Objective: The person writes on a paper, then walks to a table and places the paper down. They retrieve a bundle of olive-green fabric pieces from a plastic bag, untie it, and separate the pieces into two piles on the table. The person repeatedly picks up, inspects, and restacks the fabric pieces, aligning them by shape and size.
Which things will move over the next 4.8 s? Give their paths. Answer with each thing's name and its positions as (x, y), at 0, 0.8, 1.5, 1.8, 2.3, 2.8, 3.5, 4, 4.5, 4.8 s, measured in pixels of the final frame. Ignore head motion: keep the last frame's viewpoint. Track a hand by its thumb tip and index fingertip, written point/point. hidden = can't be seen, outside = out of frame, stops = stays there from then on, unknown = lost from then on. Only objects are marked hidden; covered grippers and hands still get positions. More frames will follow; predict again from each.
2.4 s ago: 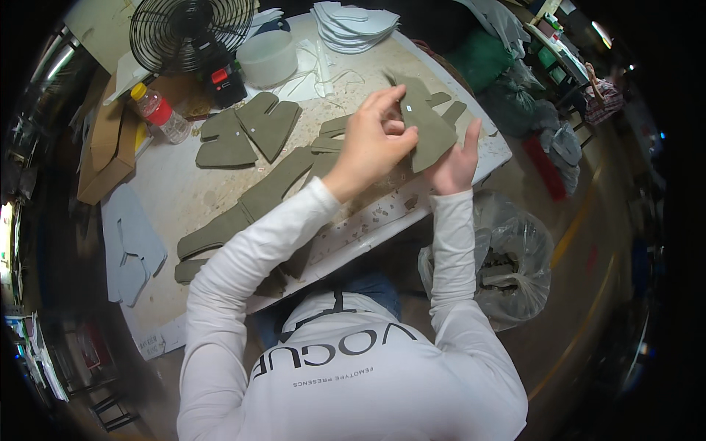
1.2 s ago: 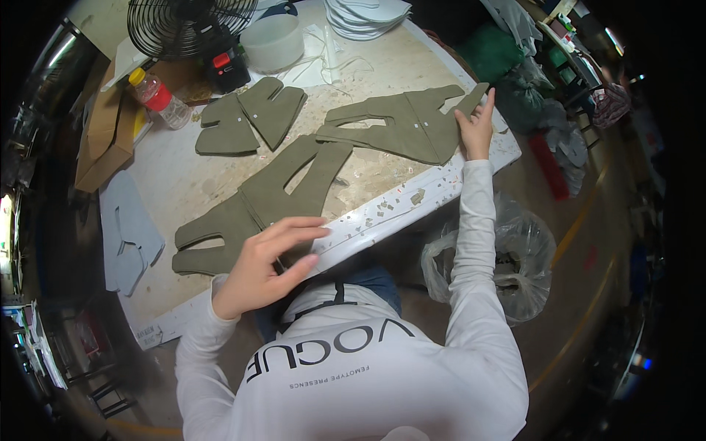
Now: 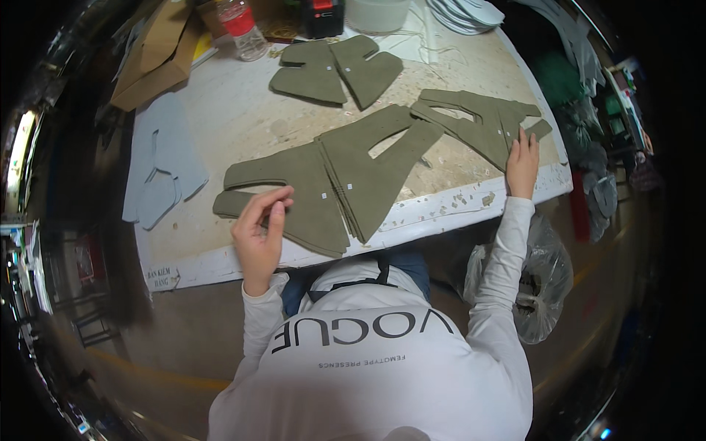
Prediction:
long slotted olive-green fabric piece: (366, 168) (364, 164) (432, 94) (509, 52) (386, 158) (380, 165) stops
long slotted olive-green fabric piece: (300, 190) (294, 191) (307, 186) (312, 187) (317, 186) (318, 185) (318, 184) (312, 176) stops
left hand: (284, 204)/(289, 193) (322, 246)/(327, 230) (334, 224)/(347, 207) (345, 252)/(358, 239) (328, 223)/(333, 208) (347, 228)/(348, 205) (361, 236)/(365, 205) (353, 220)/(345, 180) (352, 227)/(353, 198) (350, 231)/(352, 206)
right hand: (511, 140)/(522, 126) (383, 238)/(372, 215) (478, 94)/(474, 82) (530, 60)/(530, 39) (401, 214)/(384, 195) (393, 230)/(376, 213) (425, 160)/(427, 138) (389, 232)/(387, 214) (394, 231)/(394, 219) (378, 243)/(380, 234)

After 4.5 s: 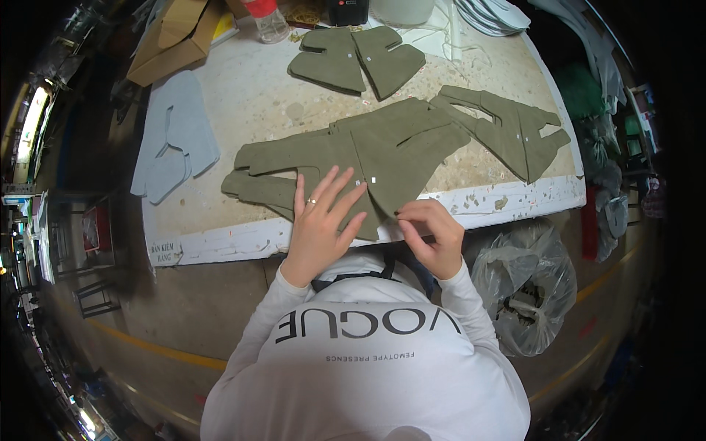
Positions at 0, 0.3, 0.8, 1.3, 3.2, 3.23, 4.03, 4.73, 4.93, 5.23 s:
long slotted olive-green fabric piece: (397, 155) (395, 158) (396, 155) (399, 159) (399, 159) (399, 159) (399, 159) (416, 155) stops
long slotted olive-green fabric piece: (325, 162) (325, 162) (331, 166) (329, 188) (329, 188) (329, 188) (329, 188) (311, 163) stops
small notched olive-green fabric piece: (329, 60) (329, 60) (329, 60) (329, 60) (298, 72) (293, 75) (342, 166) (334, 186) stops
small notched olive-green fabric piece: (388, 61) (388, 61) (388, 61) (388, 61) (426, 57) (436, 62) (403, 149) (395, 176) stops
left hand: (361, 217)/(364, 187) (358, 221)/(362, 196) (368, 227)/(369, 198) (334, 181)/(334, 156) (277, 54)/(282, 43) (270, 58)/(274, 46) (331, 197)/(326, 168) (341, 223)/(328, 190) (342, 223)/(332, 190) (336, 222)/(331, 201)
right hand: (403, 225)/(404, 213) (386, 236)/(388, 227) (457, 133)/(464, 119) (425, 98)/(428, 80) (443, 44)/(448, 18) (447, 47)/(451, 21) (419, 184)/(425, 151) (410, 212)/(418, 171) stops

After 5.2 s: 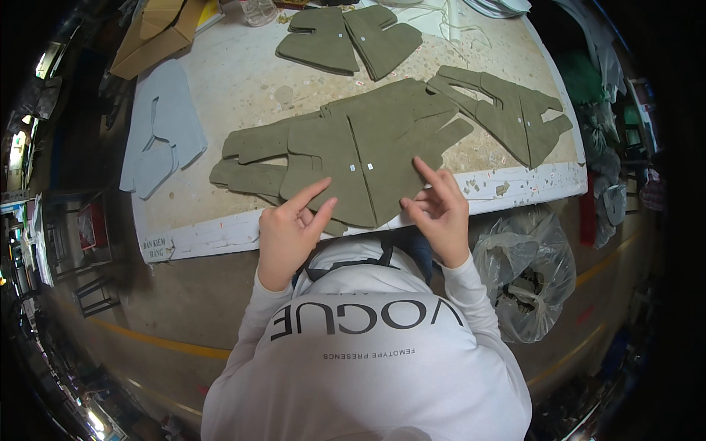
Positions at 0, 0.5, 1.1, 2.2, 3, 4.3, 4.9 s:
long slotted olive-green fabric piece: (414, 140) (414, 138) (414, 139) (366, 175) (356, 172) (356, 170) (367, 174)
long slotted olive-green fabric piece: (299, 151) (300, 149) (303, 151) (296, 180) (280, 182) (281, 214) (288, 194)
small notched olive-green fabric piece: (328, 172) (329, 170) (329, 168) (304, 177) (282, 178) (280, 212) (283, 199)
small notched olive-green fabric piece: (390, 162) (391, 161) (391, 160) (389, 170) (379, 166) (400, 174) (398, 172)
left hand: (330, 210)/(324, 187) (314, 202)/(318, 184) (331, 203)/(330, 182) (301, 182)/(310, 132) (284, 184)/(279, 145) (273, 187)/(269, 171) (285, 199)/(285, 159)
right hand: (405, 202)/(414, 160) (380, 234)/(378, 200) (386, 223)/(376, 188) (424, 179)/(415, 153) (405, 203)/(398, 143) (432, 172)/(422, 119) (417, 167)/(406, 131)

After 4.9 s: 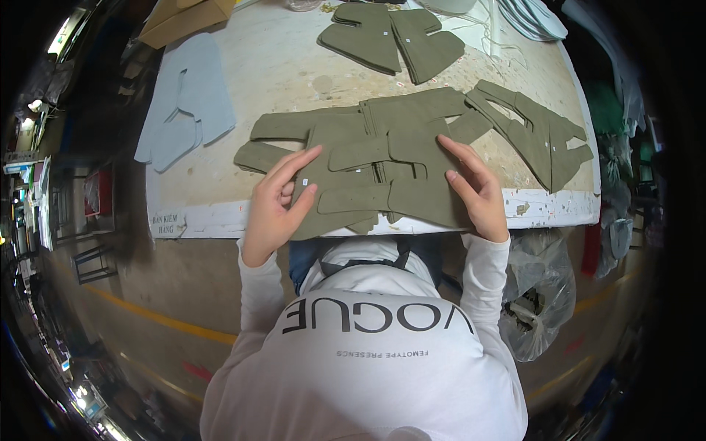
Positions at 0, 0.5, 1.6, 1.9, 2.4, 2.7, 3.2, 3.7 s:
long slotted olive-green fabric piece: (397, 176) (396, 176) (404, 156) (405, 170) (413, 173) (443, 150) (515, 124) (573, 135)
long slotted olive-green fabric piece: (336, 187) (275, 185) (337, 175) (336, 180) (322, 178) (301, 163) (305, 159) (555, 131)
small notched olive-green fabric piece: (312, 190) (244, 195) (313, 181) (312, 184) (293, 181) (262, 170) (270, 159) (558, 132)
small notched olive-green fabric piece: (428, 179) (425, 176) (426, 157) (428, 172) (433, 177) (460, 159) (533, 139) (576, 154)
left hand: (312, 190)/(317, 149) (213, 216)/(211, 145) (296, 196)/(299, 149) (293, 196)/(297, 151) (276, 186)/(271, 145) (243, 175)/(236, 135) (251, 164)/(245, 115) (552, 143)/(546, 70)
right hand: (447, 176)/(440, 139) (454, 176)/(453, 146) (411, 195)/(408, 174) (442, 213)/(441, 197) (447, 180)/(446, 145) (485, 159)/(472, 127) (541, 141)/(542, 124) (584, 194)/(530, 129)

